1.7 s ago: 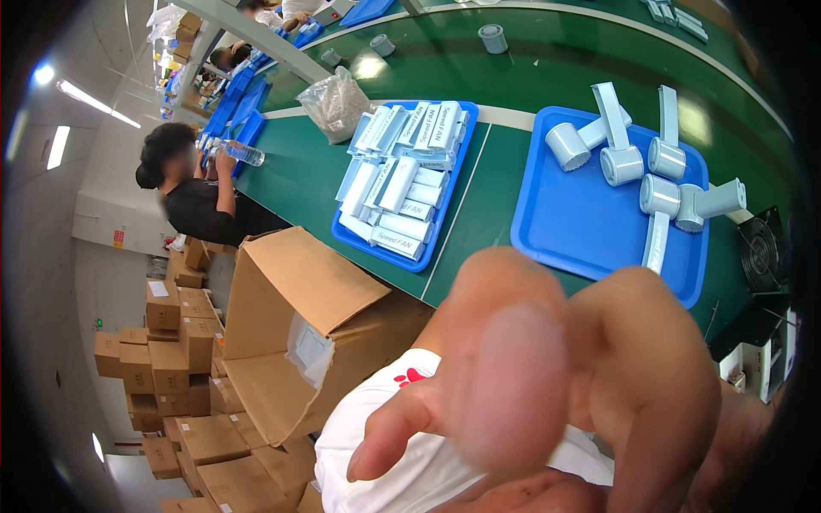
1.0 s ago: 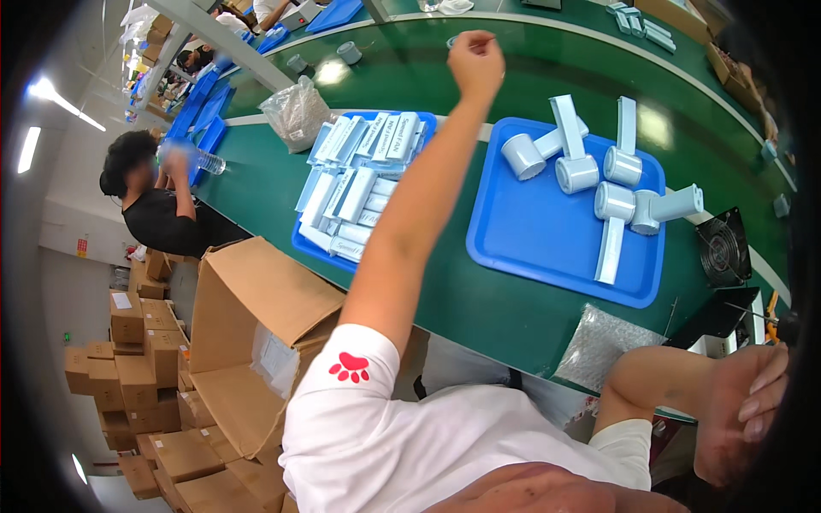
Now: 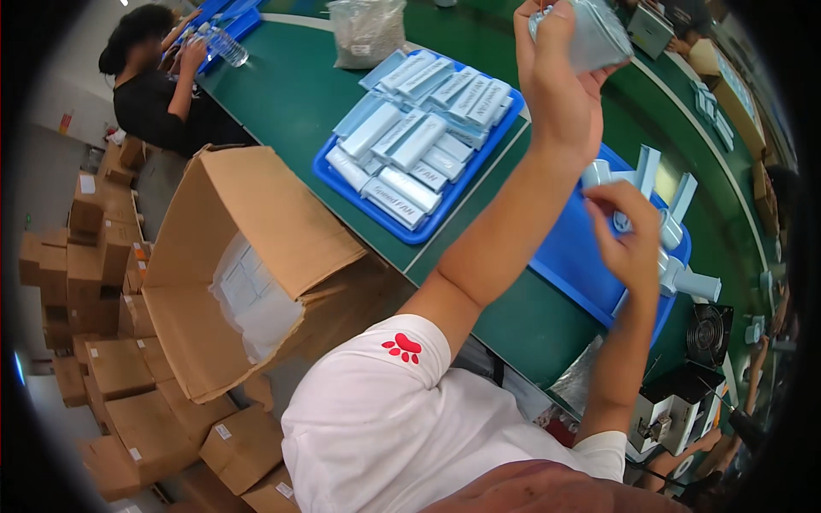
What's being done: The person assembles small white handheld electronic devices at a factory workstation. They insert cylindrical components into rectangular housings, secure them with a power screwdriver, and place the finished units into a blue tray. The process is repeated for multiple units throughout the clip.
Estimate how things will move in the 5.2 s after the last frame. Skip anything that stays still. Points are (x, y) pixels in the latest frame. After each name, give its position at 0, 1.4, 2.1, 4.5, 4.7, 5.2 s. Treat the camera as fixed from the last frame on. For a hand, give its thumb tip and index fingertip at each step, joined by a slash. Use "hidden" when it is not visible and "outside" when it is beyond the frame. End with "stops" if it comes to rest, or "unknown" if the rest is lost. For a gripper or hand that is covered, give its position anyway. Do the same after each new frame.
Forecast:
light blue cylindrical fan head: (588, 35) hidden hidden (729, 361) (732, 357) (744, 359)
light blue rectangular handle housing: hidden (744, 300) (758, 303) (738, 365) (744, 367) (742, 376)
left hand: (553, 12)/outside (753, 271)/(760, 260) (722, 304)/(729, 300) (711, 333)/(737, 317) (712, 340)/(740, 316) (704, 338)/(739, 319)
right hand: (591, 212)/(590, 194) (746, 324)/(766, 285) (766, 330)/(783, 285) (734, 366)/(770, 379) unknown

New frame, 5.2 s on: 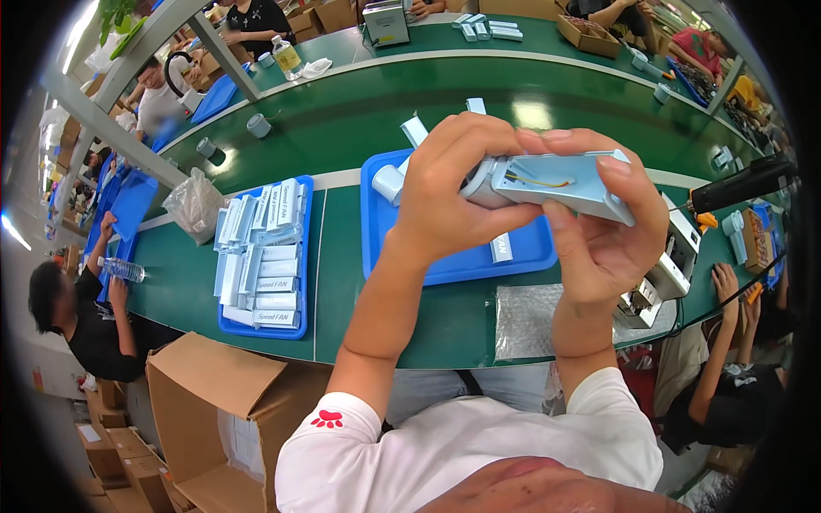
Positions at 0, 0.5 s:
right hand: (542, 205)/(589, 155) (528, 210)/(574, 177)

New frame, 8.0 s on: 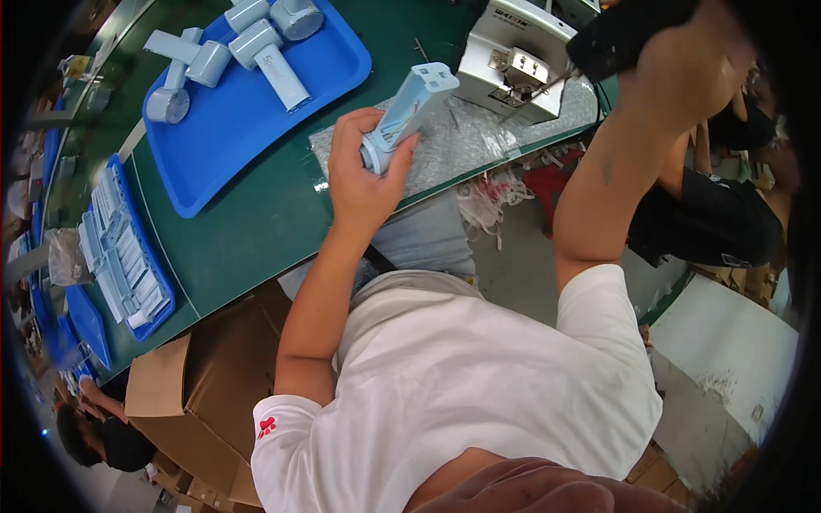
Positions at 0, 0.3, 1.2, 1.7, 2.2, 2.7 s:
light blue cylindrical fan head: (373, 154) (387, 155) (396, 156) (399, 156) (254, 59) hidden
light blue rectangular handle housing: (414, 103) (436, 112) (448, 112) (448, 115) (230, 1) hidden
black power screwdriver: (629, 32) (624, 42) (585, 12) (658, 46) (718, 92) (702, 68)
left hand: (413, 142)/(386, 123) (423, 145)/(398, 123) (431, 145)/(404, 121) (433, 145)/(404, 122) (253, 30)/(248, 35) (284, 21)/outside

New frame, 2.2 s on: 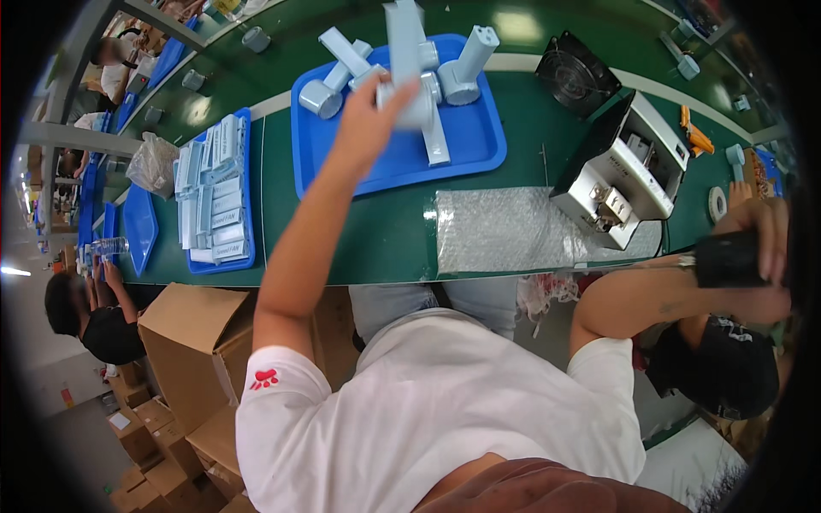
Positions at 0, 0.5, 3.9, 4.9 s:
black power screwdriver: (738, 259) (738, 233) hidden hidden
light blue handheld fan assembly: (466, 68) (466, 68) (524, 218) (516, 210)
left hand: (419, 86)/(406, 81) (437, 80)/(455, 47) (517, 235)/(506, 211) (513, 229)/(499, 204)

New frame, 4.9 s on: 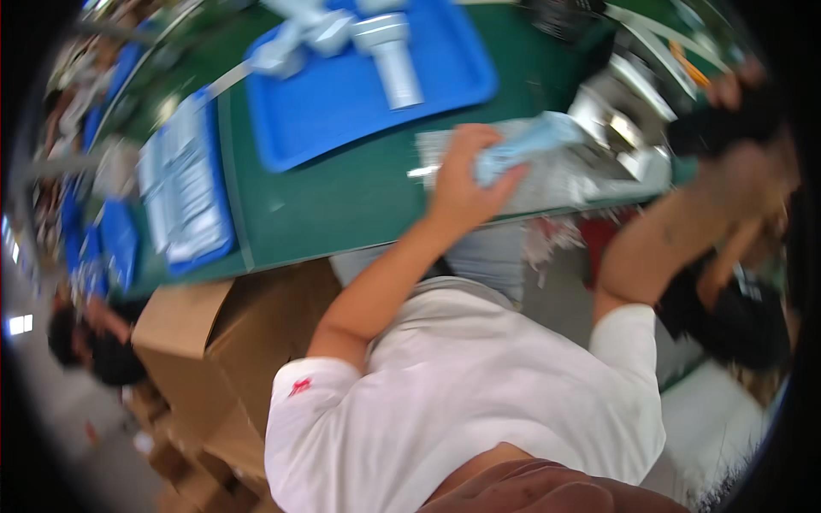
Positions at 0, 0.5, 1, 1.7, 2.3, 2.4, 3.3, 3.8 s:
black power screwdriver: hidden (720, 124) (689, 121) (680, 128) (758, 150) (779, 190) (728, 114) (739, 129)
light blue handheld fan assembly: (520, 147) (513, 149) (530, 159) (532, 163) (514, 104) (493, 38) hidden hidden
left hand: (517, 169)/(500, 142) (514, 171)/(498, 145) (523, 176)/(511, 151) (523, 178)/(511, 150) (508, 136)/(485, 112) (503, 61)/(474, 54) outside outside

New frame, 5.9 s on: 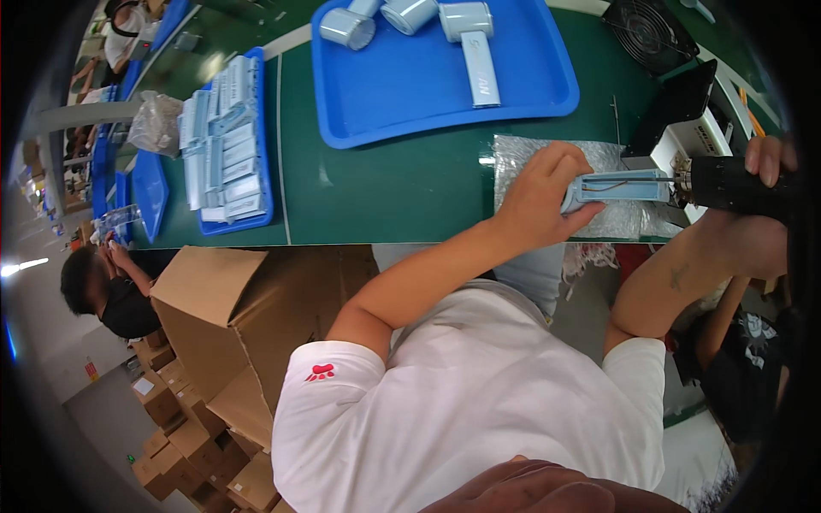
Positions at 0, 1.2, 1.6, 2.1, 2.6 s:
black power screwdriver: (738, 186) hidden (764, 187) (751, 179) (735, 211)
left hand: (594, 208)/(588, 173) (585, 193)/(578, 160) (589, 197)/(580, 164) (591, 201)/(583, 167) (591, 207)/(588, 171)

